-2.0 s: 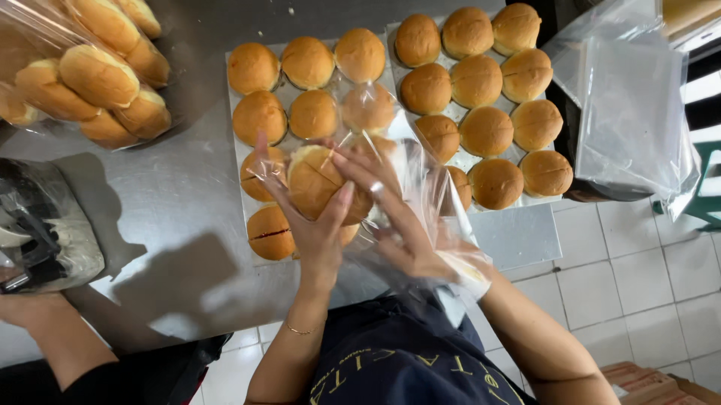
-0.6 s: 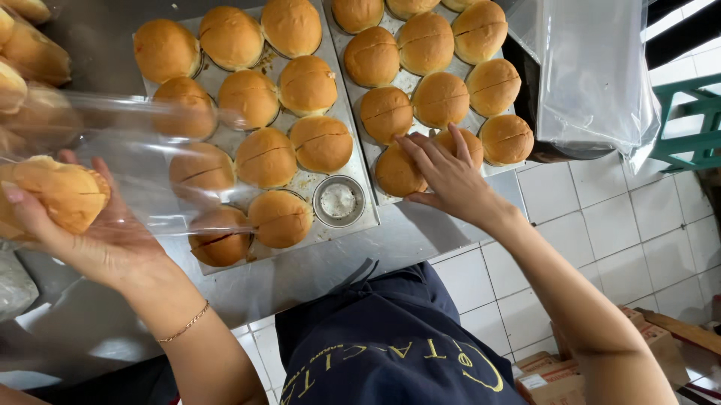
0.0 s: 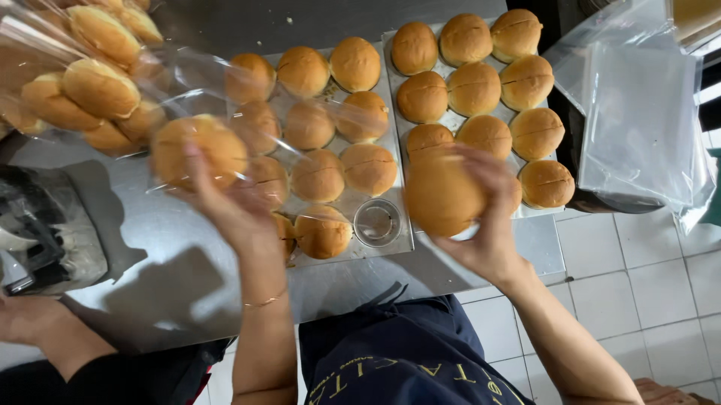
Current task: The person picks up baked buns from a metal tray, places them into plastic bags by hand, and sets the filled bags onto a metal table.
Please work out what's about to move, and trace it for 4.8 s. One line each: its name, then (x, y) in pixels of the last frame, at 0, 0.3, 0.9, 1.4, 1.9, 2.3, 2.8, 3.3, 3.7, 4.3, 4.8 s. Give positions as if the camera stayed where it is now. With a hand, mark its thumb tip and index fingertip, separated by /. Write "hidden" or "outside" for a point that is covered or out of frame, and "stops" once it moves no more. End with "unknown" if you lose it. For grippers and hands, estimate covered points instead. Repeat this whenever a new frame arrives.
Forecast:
clear plastic bag: (254, 129) (339, 165) (306, 177) (382, 197) (420, 199) (409, 206) (325, 158) (285, 143) (323, 166) (289, 152) (239, 189)
golden round bun: (199, 155) (270, 188) (233, 220) (264, 245) (339, 236) (352, 238) (277, 200) (256, 202) (277, 224) (233, 159) (170, 192)
golden round bun: (444, 195) (367, 200) (299, 183) (344, 200) (372, 184) (357, 178) (277, 138) (254, 151) (270, 161) (268, 104) (200, 142)
golden round bun: (499, 191) (499, 191) (499, 191) (499, 191) (499, 191) (499, 191) (499, 191) (499, 210) (429, 146) (329, 194) (257, 222)
left hand: (184, 143)/(157, 166) (282, 177)/(202, 174) (287, 251)/(254, 217) (316, 296)/(223, 132) (369, 255)/(254, 125) (368, 258)/(278, 128) (237, 201)/(276, 169) (211, 203)/(260, 159) (247, 214)/(268, 164) (201, 179)/(253, 140) (224, 228)/(175, 203)
right hand: (411, 237)/(456, 176) (364, 250)/(412, 170) (314, 260)/(351, 159) (374, 278)/(367, 162) (392, 245)/(393, 157) (393, 226)/(390, 154) (542, 167)/(510, 120) (484, 236)/(521, 197) (427, 231)/(419, 130) (317, 242)/(339, 158) (257, 269)/(257, 190)

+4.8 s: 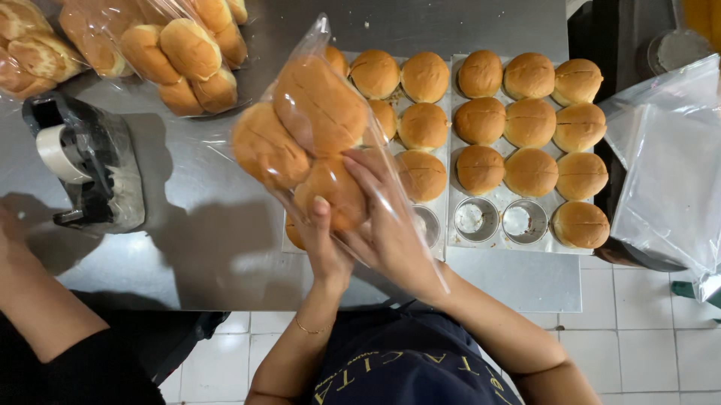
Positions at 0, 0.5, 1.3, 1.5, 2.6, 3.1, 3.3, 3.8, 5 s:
clear plastic bag: (332, 158) (210, 122) (221, 108) (215, 109) (392, 167) (454, 181) (478, 184) (357, 234) hidden
golden round bun: (268, 146) (138, 120) (148, 120) (157, 125) (281, 181) (345, 175) (374, 158) (267, 217) hidden
golden round bun: (320, 105) (174, 64) (180, 66) (176, 68) (323, 112) (426, 118) (463, 98) (334, 200) hidden
golden round bun: (333, 194) (224, 159) (222, 144) (230, 144) (372, 213) (422, 242) (444, 234) (288, 274) hidden
golden round bun: (418, 177) (418, 177) (422, 181) (433, 184) (476, 206) (507, 226) (543, 212) (352, 259) hidden
left hand: (318, 189)/(259, 160) (211, 155)/(180, 126) (198, 141)/(185, 107) (207, 142)/(193, 115) (365, 257)/(336, 203) (434, 261)/(381, 197) (459, 258)/(406, 195) (356, 182)/(349, 173) (459, 202)/(492, 188)
right hand: (331, 237)/(351, 162) (377, 235)/(346, 195) (418, 219)/(424, 169) (431, 214)/(450, 179) (467, 259)/(540, 198) (515, 294)/(570, 228) (545, 292)/(595, 194) (409, 277)/(352, 213) (642, 262)/(652, 236)

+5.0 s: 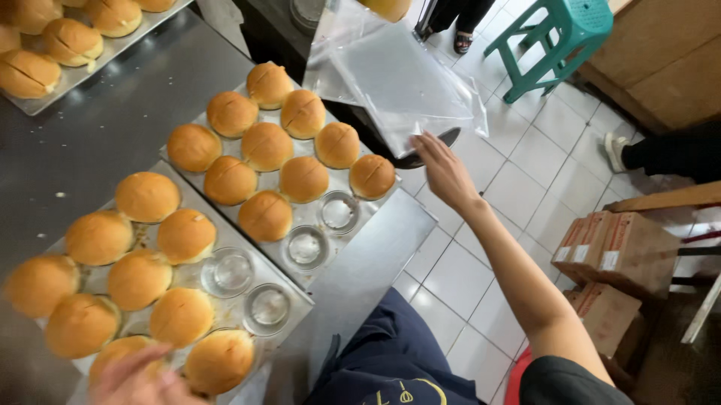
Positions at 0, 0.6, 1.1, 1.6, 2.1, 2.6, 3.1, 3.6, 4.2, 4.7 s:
clear plastic bag: (394, 84) (408, 84) (406, 81) (493, 189) outside outside (241, 347) outside (82, 383) outside
golden round bun: (372, 177) (372, 177) (372, 177) (372, 177) (372, 177) (372, 177) (372, 177) (372, 177) (386, 205) (155, 388)
left hand: (179, 371)/(187, 338) (433, 204)/(432, 161) (431, 177)/(420, 148) (444, 259)/(422, 215) outside outside outside outside outside outside
right hand: (430, 166)/(414, 148) (417, 148)/(421, 145) (433, 109)/(426, 116) (549, 144)/(545, 141) (265, 371)/(234, 288) (198, 390)/outside (189, 366)/(147, 350) (361, 229)/(332, 220) (390, 235)/(394, 188) outside/(131, 355)

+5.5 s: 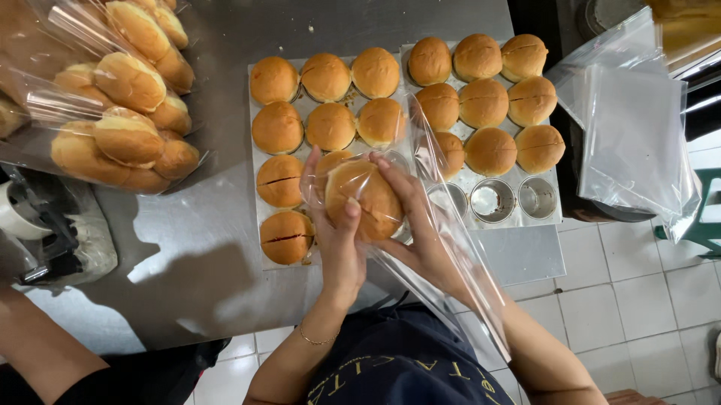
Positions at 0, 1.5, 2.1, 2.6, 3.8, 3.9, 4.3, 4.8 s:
clear plastic bag: (406, 225) (187, 163) (360, 142) (355, 187) (455, 200) (453, 210) (435, 197) (273, 157)
golden round bun: (364, 200) (140, 175) (319, 167) (310, 223) (395, 236) (396, 241) (382, 220) (252, 210)
golden round bun: (381, 123) (381, 144) (406, 174) (404, 180) (407, 187) (403, 187) (375, 165) (230, 160)
left hand: (355, 211)/(310, 161) (103, 178)/(102, 160) (322, 169)/(245, 152) (336, 264)/(284, 231) (421, 235)/(330, 117) (422, 240)/(343, 123) (392, 201)/(334, 119) (210, 203)/(235, 161)
right hand: (360, 252)/(383, 167) (386, 173)/(378, 128) (388, 232)/(438, 139) (401, 220)/(427, 183) (425, 233)/(424, 148) (421, 226)/(430, 152) (423, 195)/(405, 135) (439, 198)/(441, 147)

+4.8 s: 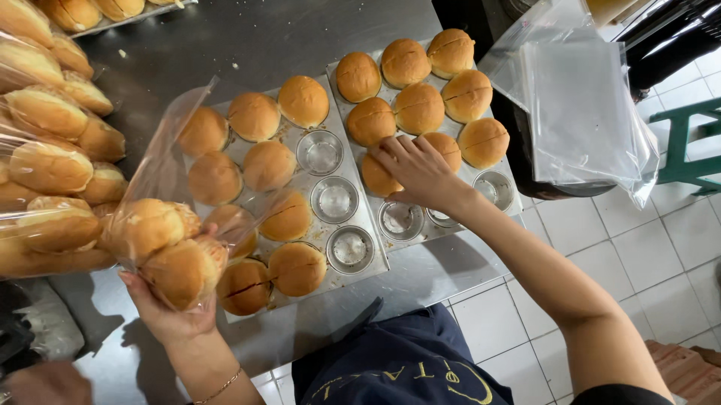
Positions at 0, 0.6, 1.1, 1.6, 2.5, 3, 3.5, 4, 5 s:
clear plastic bag: (191, 214) (197, 210) (172, 207) (176, 191) (287, 221) (222, 199) (139, 224) (64, 254) (222, 231)
golden round bun: (180, 273) (190, 271) (163, 268) (165, 252) (230, 257) (159, 214) (70, 239) outside (111, 292)
golden round bun: (144, 230) (156, 225) (123, 225) (123, 212) (220, 195) (199, 158) (95, 182) outside (106, 212)
golden round bun: (383, 172) (394, 180) (395, 176) (393, 181) (311, 226) (250, 235) (171, 259) (96, 269) (241, 261)
golden round bun: (303, 101) (303, 101) (303, 101) (303, 101) (303, 101) (303, 101) (303, 101) (304, 104) (359, 210)
left hand: (124, 283)/(154, 227) (134, 283)/(163, 221) (106, 275)/(134, 219) (109, 259)/(119, 212) (165, 263)/(146, 167) (134, 241)/(190, 196) (148, 257)/(103, 244) (52, 287)/(36, 262) (206, 280)/(157, 246)
right hand: (388, 207)/(376, 157) (423, 203)/(384, 185) (409, 203)/(382, 166) (377, 223)/(406, 173) (316, 278)/(293, 199) (247, 279)/(241, 207) (182, 295)/(129, 244) (302, 140)/(289, 90) (314, 274)/(410, 202)

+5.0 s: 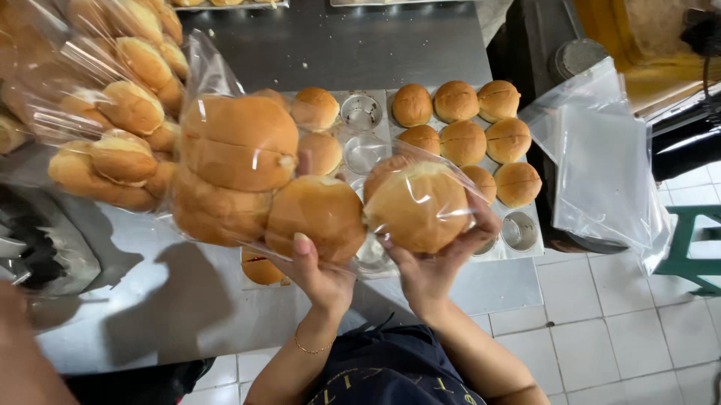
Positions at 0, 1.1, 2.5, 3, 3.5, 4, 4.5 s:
clear plastic bag: (315, 186) (350, 205) hidden hidden hidden hidden hidden
clear plastic bag: hidden hidden (603, 168) (603, 168) (606, 165) (600, 194) (406, 235)
golden round bun: (220, 208) (248, 221) hidden hidden hidden hidden hidden
golden round bun: (239, 142) (297, 157) hidden hidden hidden hidden hidden
golden round bun: (315, 219) (345, 267) hidden hidden hidden hidden hidden
golden round bun: (418, 207) (394, 224) hidden hidden hidden hidden hidden
left hand: (302, 218)/(254, 186) (207, 324)/(249, 223) unknown
right hand: (375, 247)/(477, 204) (409, 301)/(422, 188) (414, 200)/(405, 189) (596, 243)/(599, 224) (605, 237)/(616, 229) (588, 244)/(596, 233) (501, 291)/(471, 237)

